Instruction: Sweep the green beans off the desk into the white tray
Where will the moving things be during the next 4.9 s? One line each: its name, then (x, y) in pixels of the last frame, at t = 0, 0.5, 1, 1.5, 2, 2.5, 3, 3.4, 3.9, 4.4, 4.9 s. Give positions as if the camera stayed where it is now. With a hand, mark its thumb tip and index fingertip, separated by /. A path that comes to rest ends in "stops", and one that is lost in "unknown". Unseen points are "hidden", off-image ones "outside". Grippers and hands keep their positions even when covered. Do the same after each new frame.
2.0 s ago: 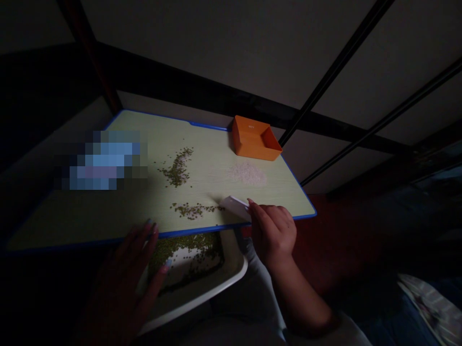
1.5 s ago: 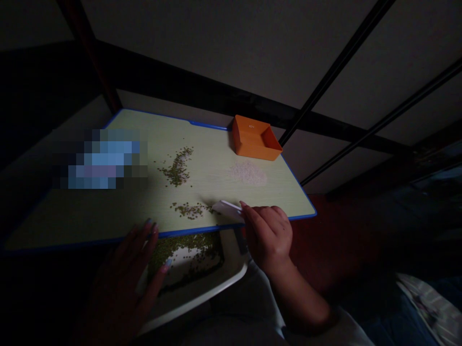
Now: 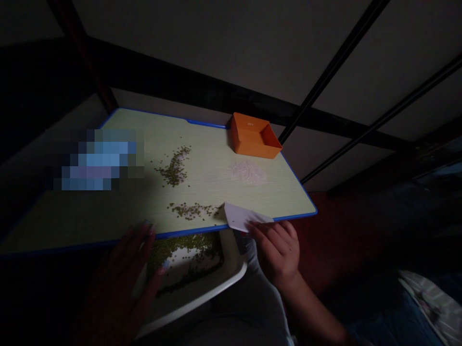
white plastic scraper card: (243, 218) (242, 192) (226, 211) (236, 211) (241, 222) (232, 229) (242, 219) (241, 213) (242, 222) (246, 226) (244, 229)
right hand: (256, 238)/(247, 229) (250, 202)/(243, 197) (239, 226)/(231, 219) (256, 221)/(249, 217) (262, 224)/(254, 219) (252, 236)/(245, 229) (260, 227)/(253, 223) (259, 220)/(251, 217) (260, 226)/(251, 224) (264, 233)/(255, 227) (263, 235)/(254, 230)

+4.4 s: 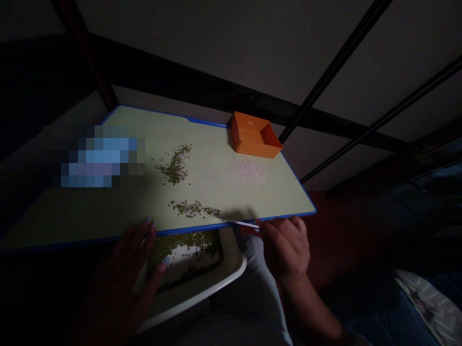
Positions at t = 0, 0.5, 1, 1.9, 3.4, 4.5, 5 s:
white plastic scraper card: (246, 224) (244, 227) (245, 227) (239, 219) (244, 222) (238, 217) (242, 205)
right hand: (264, 230)/(255, 225) (264, 232)/(255, 227) (264, 232)/(255, 228) (257, 231)/(250, 224) (263, 226)/(254, 224) (257, 230)/(247, 224) (259, 215)/(252, 212)

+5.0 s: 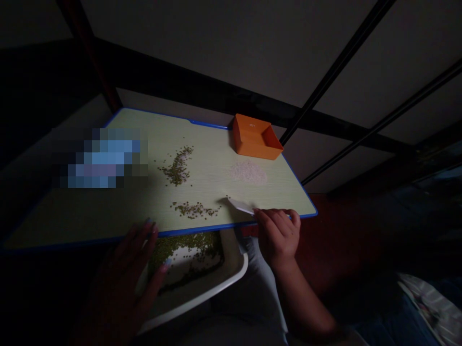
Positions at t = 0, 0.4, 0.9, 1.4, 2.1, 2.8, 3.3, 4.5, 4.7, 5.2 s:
white plastic scraper card: (243, 207) (244, 211) (240, 189) (231, 214) (262, 218) (251, 214) (246, 220) (254, 225) (238, 239) (243, 228)
right hand: (261, 217)/(253, 213) (262, 218)/(255, 216) (254, 200)/(248, 196) (251, 221)/(241, 219) (276, 203)/(269, 201) (265, 200)/(259, 199) (260, 203)/(254, 203) (273, 231)/(263, 230) (263, 252)/(250, 249) (260, 248)/(247, 239)

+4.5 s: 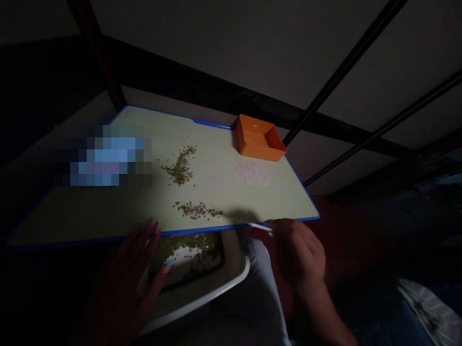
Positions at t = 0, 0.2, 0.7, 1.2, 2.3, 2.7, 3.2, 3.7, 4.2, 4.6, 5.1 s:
white plastic scraper card: (258, 227) (242, 241) (247, 229) (246, 228) (244, 225) (230, 208) (240, 222) (225, 227) (240, 226) (238, 219) (241, 222)
right hand: (277, 234)/(267, 232) (268, 255)/(254, 252) (265, 251)/(251, 242) (260, 246)/(250, 239) (265, 242)/(254, 233) (248, 222)/(237, 214) (263, 238)/(253, 232) (243, 249)/(233, 240) (266, 241)/(256, 235) (258, 231)/(248, 226) (260, 234)/(249, 230)

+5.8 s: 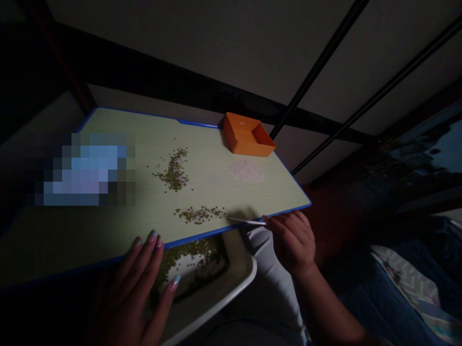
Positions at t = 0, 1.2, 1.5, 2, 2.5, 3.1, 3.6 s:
white plastic scraper card: (249, 222) (242, 220) (240, 231) (247, 215) (247, 224) (239, 230) (240, 224)
right hand: (269, 227)/(262, 221) (261, 224)/(253, 218) (265, 232)/(254, 231) (267, 217)/(259, 214) (268, 225)/(260, 222) (264, 230)/(253, 230) (262, 233)/(251, 230)

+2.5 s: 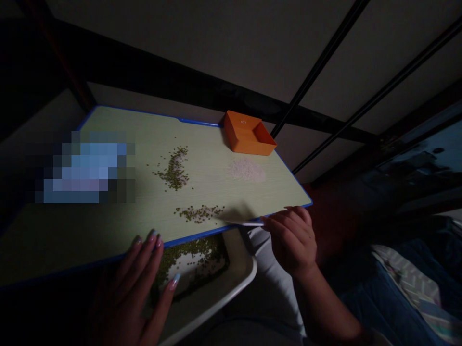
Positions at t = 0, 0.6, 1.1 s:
white plastic scraper card: (247, 224) (238, 229) (239, 224)
right hand: (268, 225)/(260, 222) (263, 230)/(252, 229) (261, 233)/(251, 229)

